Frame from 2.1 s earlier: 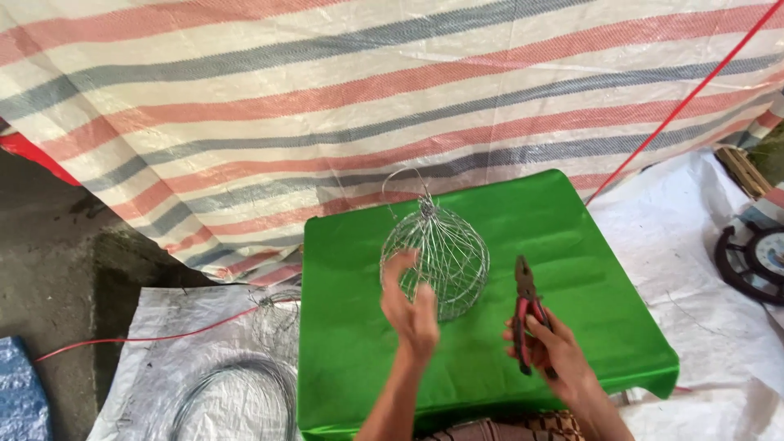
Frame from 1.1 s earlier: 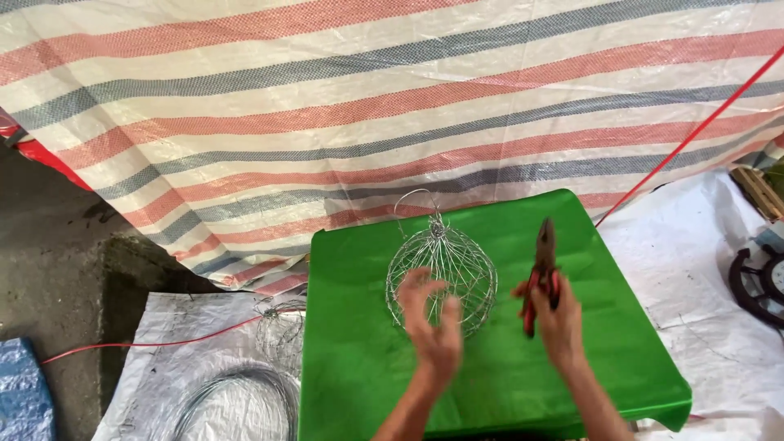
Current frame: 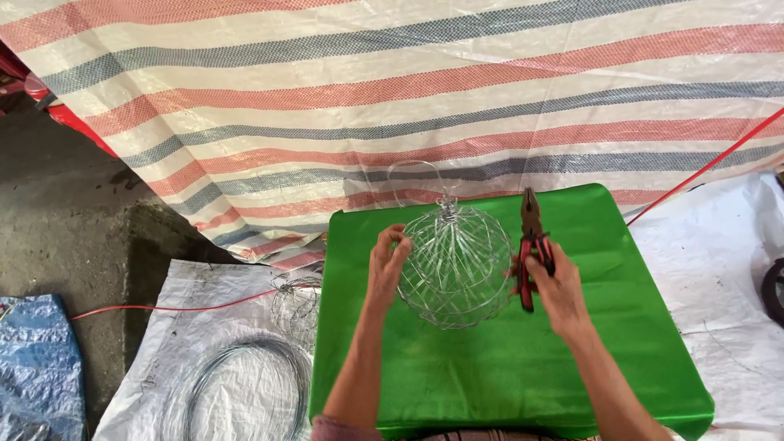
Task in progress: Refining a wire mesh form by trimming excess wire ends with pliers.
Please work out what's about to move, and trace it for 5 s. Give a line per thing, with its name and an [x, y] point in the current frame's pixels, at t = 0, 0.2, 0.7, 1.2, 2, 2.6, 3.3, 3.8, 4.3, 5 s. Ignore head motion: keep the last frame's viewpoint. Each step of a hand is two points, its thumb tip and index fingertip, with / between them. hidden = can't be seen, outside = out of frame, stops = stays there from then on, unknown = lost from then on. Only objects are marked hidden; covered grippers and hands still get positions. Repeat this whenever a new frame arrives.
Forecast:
silver wire mesh cage with hook: [454, 266] [449, 275] [446, 282] [451, 276] [451, 275] [447, 277] stops
red and black pliers: [533, 245] [523, 283] [509, 306] [527, 328] [503, 320] [501, 318] [509, 319] [505, 309] [507, 305] [508, 312]
left hand: [411, 239]/[411, 244] [410, 231]/[417, 234] [405, 221]/[416, 226] [457, 253]/[424, 215] [462, 249]/[444, 225] stops
right hand: [528, 257]/[526, 244] [518, 299]/[513, 284] [504, 323]/[499, 307] [528, 346]/[518, 333] [513, 335]/[496, 321] [500, 342]/[496, 328] [516, 335]/[501, 324] [507, 326]/[500, 315] [506, 325]/[503, 312] [511, 328]/[505, 318]

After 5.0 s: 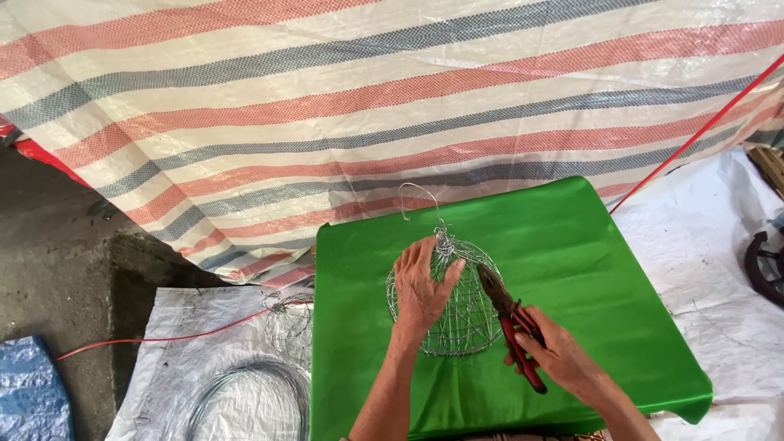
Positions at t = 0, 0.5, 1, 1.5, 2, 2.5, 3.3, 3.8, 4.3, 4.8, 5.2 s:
red and black pliers: [512, 321] [523, 338] [510, 344] [501, 347] [495, 340] [504, 347] [490, 346] [491, 351] [522, 376] [525, 371] [535, 364]
left hand: [461, 261]/[436, 238] [449, 260]/[437, 238] [452, 262]/[441, 232] [455, 264]/[444, 235] [453, 266]/[445, 239] [456, 266]/[445, 237] [457, 267]/[449, 238] [457, 265]/[448, 235] [450, 290]/[419, 261] [453, 283]/[422, 259] [437, 277]/[418, 267]
right hand: [516, 337]/[509, 327] [529, 354]/[514, 344] [520, 360]/[503, 350] [513, 363]/[493, 349] [502, 362]/[489, 346] [512, 366]/[496, 355] [500, 362]/[483, 350] [500, 372]/[486, 358] [532, 395]/[516, 388] [533, 392]/[517, 379] [543, 386]/[527, 376]

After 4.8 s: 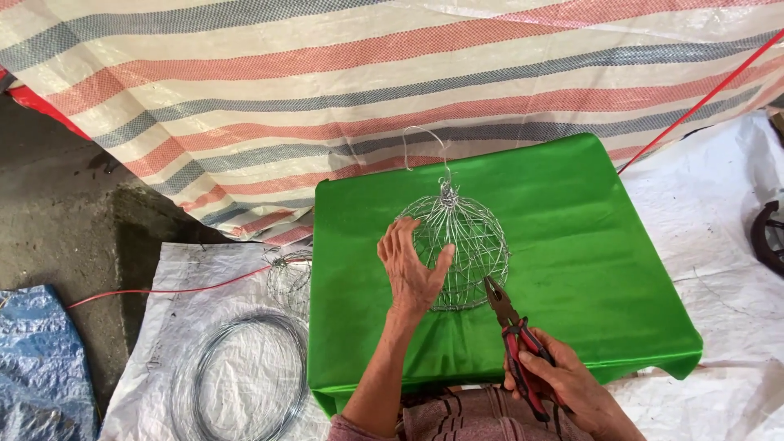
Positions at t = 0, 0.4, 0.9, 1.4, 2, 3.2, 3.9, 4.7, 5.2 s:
silver wire mesh cage with hook: [451, 251] [450, 254] [438, 220] [440, 225] [439, 227] [438, 229] [437, 229] [442, 225] [446, 225]
red and black pliers: [517, 334] [527, 328] [519, 322] [493, 320] [481, 314] [480, 321] [479, 322] [465, 330] [465, 309]
left hand: [449, 245]/[419, 221] [434, 240]/[415, 229] [417, 197]/[406, 184] [436, 207]/[403, 173] [454, 230]/[412, 187] [454, 232]/[411, 190] [455, 230]/[411, 191] [436, 232]/[405, 194] [426, 224]/[406, 194]
right hand: [523, 354]/[508, 342] [534, 348]/[518, 339] [527, 342]/[512, 329] [502, 337]/[488, 330] [487, 329]/[475, 320] [487, 338]/[475, 333] [485, 338]/[475, 322] [472, 345]/[460, 335] [471, 328]/[457, 316]

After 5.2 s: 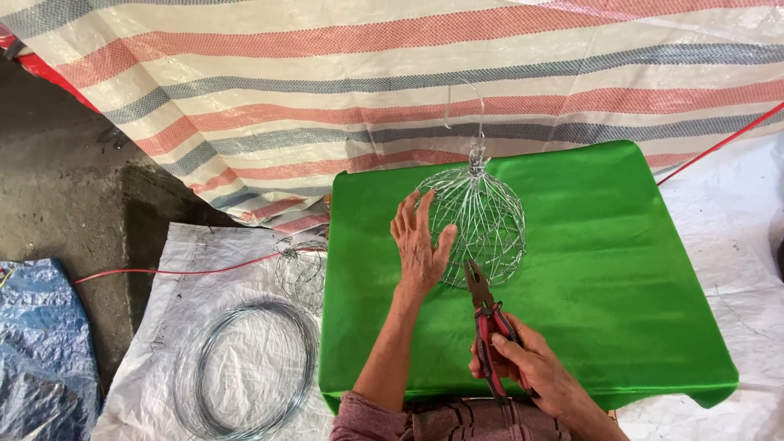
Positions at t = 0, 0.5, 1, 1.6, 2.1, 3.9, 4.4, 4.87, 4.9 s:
red and black pliers: [489, 317] [484, 305] [494, 305] [482, 317] [474, 319] [581, 280] stops
right hand: [495, 338]/[479, 324] [491, 324]/[475, 308] [505, 321]/[488, 308] [487, 336]/[473, 324] [475, 342]/[463, 325] [580, 283]/[571, 284] [586, 280]/[579, 283] stops

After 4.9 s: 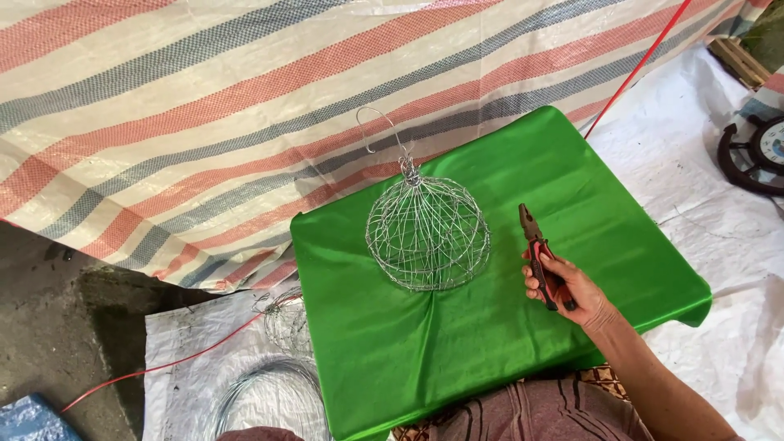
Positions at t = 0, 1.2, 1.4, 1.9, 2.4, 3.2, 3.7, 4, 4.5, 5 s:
red and black pliers: [539, 252] [475, 294] [467, 286] [456, 279] [460, 274] [453, 275] [441, 282] [431, 277] [429, 275] [456, 290]
left hand: [277, 384]/[278, 351] [432, 254]/[374, 230] [433, 258]/[377, 231] [431, 256]/[378, 232] [433, 258]/[379, 233] [426, 256]/[380, 232] stops
right hand: [543, 254]/[537, 259] [485, 311]/[470, 302] [475, 304]/[459, 296] [461, 294]/[449, 286] [465, 290]/[457, 281] [462, 289]/[447, 284] [450, 296]/[437, 293] [440, 287]/[422, 280] [435, 282]/[421, 277] [464, 308]/[449, 294]

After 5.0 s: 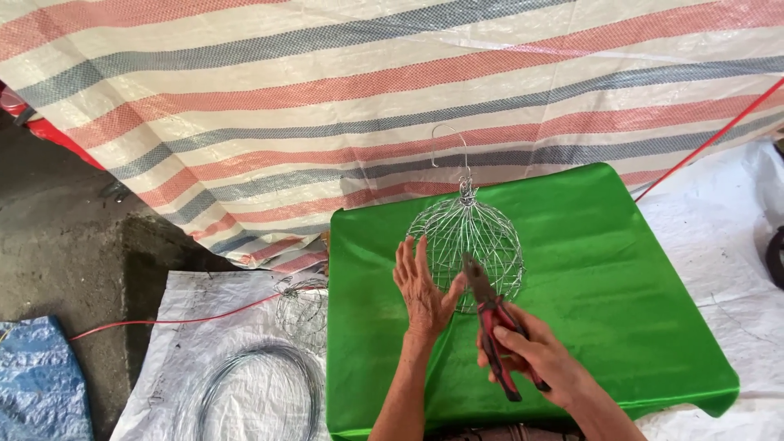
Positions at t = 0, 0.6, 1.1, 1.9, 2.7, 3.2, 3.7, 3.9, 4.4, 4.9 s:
red and black pliers: [492, 314] [528, 262] [536, 252] [541, 248] [562, 264] [552, 241] [537, 234] [540, 237] [523, 295] [521, 310]
left hand: [462, 274]/[423, 240] [484, 211]/[439, 182] [487, 213]/[456, 194] [489, 214]/[458, 196] [486, 216]/[454, 196] [399, 265]/[388, 258] [396, 260]/[412, 258] [388, 252]/[406, 246] [378, 221]/[407, 228] [389, 222]/[402, 223]
right hand: [497, 333]/[483, 316] [532, 277]/[527, 271] [545, 266]/[534, 263] [541, 265]/[542, 262] [564, 273]/[551, 261] [545, 250]/[547, 243] [526, 242]/[528, 241] [531, 247]/[531, 244] [517, 308]/[520, 299] [518, 328]/[513, 319]

